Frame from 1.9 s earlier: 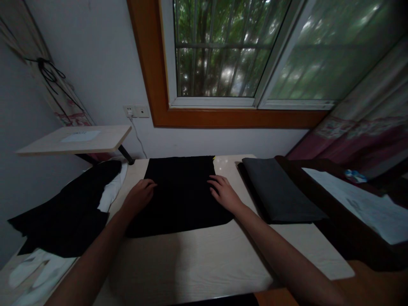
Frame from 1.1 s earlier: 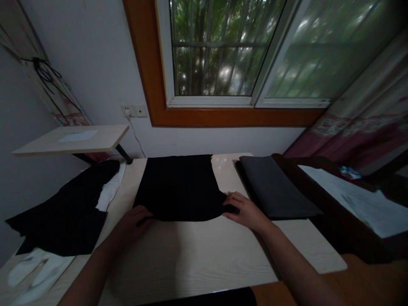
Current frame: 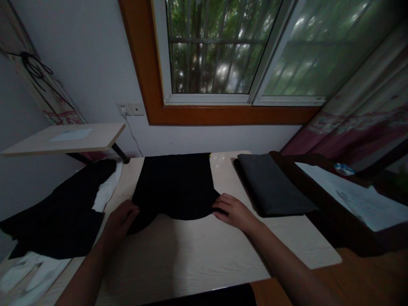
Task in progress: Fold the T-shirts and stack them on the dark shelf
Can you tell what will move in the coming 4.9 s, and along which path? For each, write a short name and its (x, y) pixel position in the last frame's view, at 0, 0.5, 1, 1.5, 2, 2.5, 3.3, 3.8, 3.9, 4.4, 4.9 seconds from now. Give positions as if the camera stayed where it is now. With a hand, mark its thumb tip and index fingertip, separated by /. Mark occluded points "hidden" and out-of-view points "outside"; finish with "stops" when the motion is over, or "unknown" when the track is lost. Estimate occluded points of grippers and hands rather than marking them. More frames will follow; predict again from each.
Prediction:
left hand: (137, 210)/(138, 212) (140, 212)/(139, 214) (146, 221)/(149, 220) (142, 219)/(141, 226) (140, 218)/(141, 220) (141, 220)/(134, 229) (153, 228)/(157, 222) (152, 226)/(158, 225) (152, 225)/(157, 225) (150, 225)/(154, 226) (149, 225)/(153, 226)
right hand: (215, 213)/(212, 209) (234, 196)/(230, 195) (239, 201)/(235, 204) (229, 202)/(225, 203) (232, 204)/(231, 206) (222, 212)/(225, 206) (223, 206)/(226, 210) (214, 221)/(212, 214) (213, 222)/(211, 215) (216, 217)/(214, 220) (214, 221)/(213, 221)

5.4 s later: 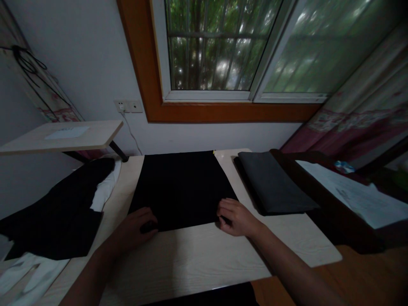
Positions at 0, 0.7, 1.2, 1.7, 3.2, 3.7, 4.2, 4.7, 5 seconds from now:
black T-shirt with white LIFE print: (180, 187) (180, 188) (180, 189) (181, 193) (180, 210) (179, 220) (178, 222) (179, 227) (179, 232)
left hand: (153, 228)/(155, 225) (152, 221)/(152, 226) (136, 206)/(137, 199) (128, 214)/(131, 212) (150, 192)/(151, 185) (141, 211)/(141, 208) (157, 192)/(156, 184) (154, 204)/(158, 193) (151, 214)/(153, 207)
right hand: (221, 217)/(218, 219) (223, 200)/(221, 199) (229, 192)/(226, 186) (232, 196)/(230, 196) (216, 187)/(216, 187) (215, 197)/(222, 202) (207, 192)/(207, 192) (210, 200)/(215, 204) (210, 211)/(218, 217)

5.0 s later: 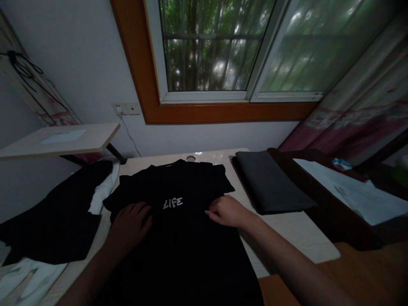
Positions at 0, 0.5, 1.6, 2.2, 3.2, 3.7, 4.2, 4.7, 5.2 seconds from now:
black T-shirt with white LIFE print: (177, 233) (177, 233) (176, 227) (179, 227) (179, 226) (179, 225) stops
left hand: (149, 215)/(152, 208) (159, 182)/(160, 177) (150, 174)/(148, 166) (159, 176)/(156, 169) (149, 173)/(146, 166) (139, 174)/(137, 166) (156, 176)/(156, 171) (153, 174)/(152, 167) (153, 175)/(152, 168)
right hand: (208, 212)/(216, 217) (187, 181)/(185, 176) (215, 166)/(219, 167) (223, 161)/(221, 162) (183, 168)/(182, 162) (195, 169)/(192, 164) (197, 170)/(195, 164) (209, 166)/(206, 164) (188, 167)/(185, 162)

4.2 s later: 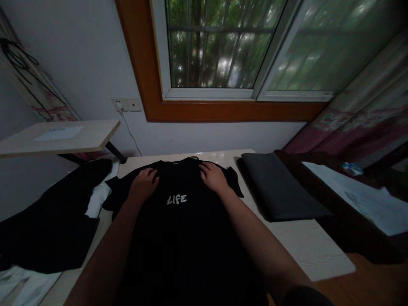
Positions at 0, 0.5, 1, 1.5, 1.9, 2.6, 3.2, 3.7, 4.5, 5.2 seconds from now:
left hand: (157, 178)/(157, 172) (155, 175)/(153, 167) (155, 176)/(153, 168) (153, 176)/(153, 168) (153, 176)/(153, 168) (148, 173)/(147, 166) (148, 174)/(147, 166) unknown
right hand: (202, 172)/(199, 166) (214, 168)/(211, 166) (192, 169)/(189, 163) (198, 166)/(198, 159) (217, 167)/(215, 162) (227, 176)/(229, 178) (223, 177)/(225, 167) unknown

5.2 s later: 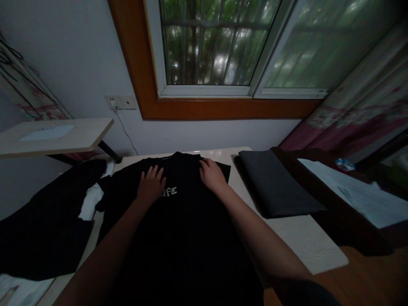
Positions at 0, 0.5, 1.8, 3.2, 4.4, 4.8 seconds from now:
left hand: (164, 179)/(162, 169) (173, 176)/(171, 166) (143, 172)/(138, 164) (144, 179)/(146, 171) (160, 181)/(158, 170) (166, 174)/(161, 164)
right hand: (202, 169)/(201, 161) (197, 168)/(198, 161) (204, 168)/(208, 160) (206, 169)/(207, 164) (206, 170)/(202, 164) (186, 171)/(186, 162)

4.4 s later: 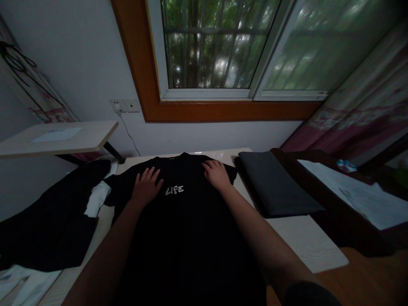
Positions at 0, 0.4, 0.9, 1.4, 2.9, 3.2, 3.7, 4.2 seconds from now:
black T-shirt with white LIFE print: (181, 226) (181, 225) (181, 223) (181, 223) (179, 230) (180, 230) (192, 226) (193, 225)
left hand: (162, 180)/(160, 170) (168, 174)/(163, 164) (158, 169)/(155, 161) (151, 173)/(151, 166) (133, 203)/(136, 193) (131, 205)/(130, 201) (142, 205)/(143, 197) (130, 202)/(128, 199)
right hand: (206, 170)/(202, 164) (187, 171)/(188, 163) (191, 164)/(195, 157) (200, 165)/(199, 160) (214, 181)/(209, 174) (222, 186)/(217, 182) (231, 179)/(228, 178) (216, 179)/(211, 175)

